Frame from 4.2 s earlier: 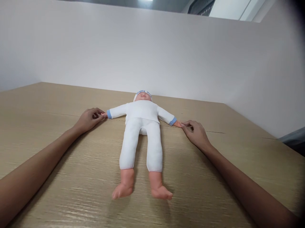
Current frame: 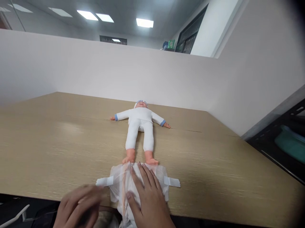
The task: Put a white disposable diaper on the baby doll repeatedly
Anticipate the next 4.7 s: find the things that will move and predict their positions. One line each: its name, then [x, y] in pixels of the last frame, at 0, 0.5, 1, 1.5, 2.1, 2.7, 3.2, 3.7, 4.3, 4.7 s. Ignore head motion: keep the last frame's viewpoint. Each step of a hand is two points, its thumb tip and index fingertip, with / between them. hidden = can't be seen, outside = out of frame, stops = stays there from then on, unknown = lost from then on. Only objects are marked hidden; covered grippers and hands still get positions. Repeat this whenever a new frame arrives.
baby doll in white outfit: [141, 120] [141, 120] [141, 118] [142, 114] [140, 110] [139, 115] [140, 118] [139, 119] [140, 130] [140, 130]
white disposable diaper: [133, 203] [132, 202] [131, 193] [136, 168] [136, 153] [136, 139] stops
left hand: [96, 185]/[107, 180] [127, 153]/[151, 149] [146, 149]/[154, 147] [151, 123]/[156, 115] [149, 116]/[154, 109] [149, 127]/[154, 118] [130, 138]/[134, 132] [115, 147]/[128, 145] [123, 152]/[130, 144] [127, 144]/[129, 143]
right hand: [131, 192]/[130, 168] [131, 193]/[130, 168] [130, 191]/[130, 166] [129, 149]/[131, 138] unknown

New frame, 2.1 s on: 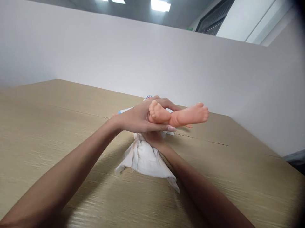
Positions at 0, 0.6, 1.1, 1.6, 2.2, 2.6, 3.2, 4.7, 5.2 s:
baby doll in white outfit: [157, 117] [155, 125] [155, 127] [151, 125] [149, 143] stops
white disposable diaper: [145, 178] [146, 157] [146, 157] [146, 157] [146, 157] [147, 153] [152, 128] [146, 151] [149, 152]
left hand: [176, 132]/[184, 119] [174, 149]/[181, 133] [139, 161]/[145, 150] [116, 162]/[133, 162] [127, 174]/[136, 161] [133, 160]/[135, 159] [149, 109]/[145, 114] [144, 125]/[137, 134] [159, 122]/[157, 118]

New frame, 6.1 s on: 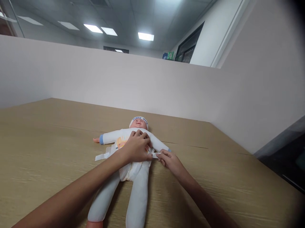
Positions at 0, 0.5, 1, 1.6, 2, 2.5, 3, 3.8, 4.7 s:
white disposable diaper: [131, 166] [130, 164] [131, 161] [130, 158] [131, 158] [133, 160] [131, 161] [133, 158] [133, 161]
left hand: [151, 155]/[149, 147] [149, 155]/[149, 145] [145, 139]/[152, 138] [122, 128]/[127, 129] [110, 145]/[106, 149] [107, 152]/[101, 155] [108, 137]/[102, 147] [125, 131]/[124, 143] [125, 141]/[128, 141]
right hand: [156, 152]/[160, 160] [148, 144]/[150, 150] [152, 143]/[148, 148] [149, 161]/[144, 144] [143, 142]/[139, 132] [122, 136]/[119, 131] [117, 148]/[118, 154] [133, 129]/[135, 139] [127, 139]/[132, 144]

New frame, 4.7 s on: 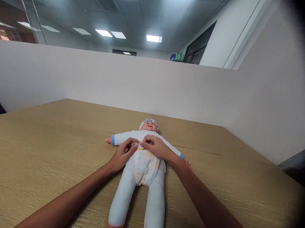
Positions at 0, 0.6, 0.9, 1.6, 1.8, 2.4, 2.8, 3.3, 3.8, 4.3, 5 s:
left hand: [138, 144]/[140, 144] [139, 145]/[140, 143] [138, 145]/[138, 145] [133, 155]/[146, 146] [134, 154]/[146, 146] [135, 199]/[134, 202] [140, 183]/[130, 179] [138, 178]/[130, 183] [137, 180]/[134, 181] [137, 178]/[132, 175] [134, 178]/[130, 165]
right hand: [140, 142]/[144, 147] [142, 145]/[149, 146] [145, 144]/[149, 145] [165, 165]/[159, 148] [162, 169]/[157, 149] [154, 222]/[149, 225] [152, 190]/[151, 187] [148, 187]/[147, 187] [148, 195]/[144, 185] [149, 182]/[152, 175] [151, 180]/[154, 177]

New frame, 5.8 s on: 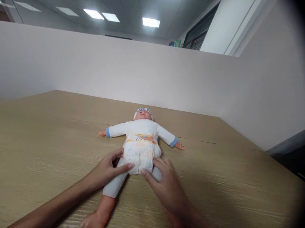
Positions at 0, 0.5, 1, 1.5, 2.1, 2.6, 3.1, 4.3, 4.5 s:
left hand: [134, 165]/[135, 156] [137, 166]/[139, 156] [135, 160]/[139, 157] [137, 159]/[139, 159] [140, 158]/[140, 158] [140, 158]/[139, 159] [139, 157]/[138, 160] [135, 156]/[137, 155] [135, 159]/[138, 155]
right hand: [144, 169]/[145, 170] [143, 167]/[141, 164] [146, 162]/[145, 169] [145, 162]/[142, 162] [144, 165]/[141, 162] [145, 162]/[143, 163] [147, 159]/[142, 161] [147, 161]/[144, 159] [146, 163]/[143, 158]

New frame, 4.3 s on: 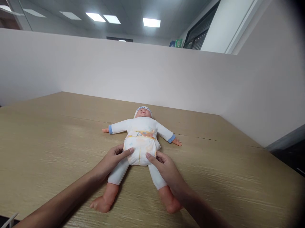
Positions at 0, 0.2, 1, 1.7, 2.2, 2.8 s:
left hand: [135, 148]/[138, 148] [135, 151]/[138, 149] [133, 153]/[136, 147] [128, 149]/[129, 150] [119, 140]/[124, 138] [122, 130]/[121, 127]
right hand: [146, 153]/[143, 152] [145, 154]/[143, 151] [146, 156]/[145, 154] [149, 160]/[150, 158] [154, 154]/[157, 142] [166, 138]/[170, 129]

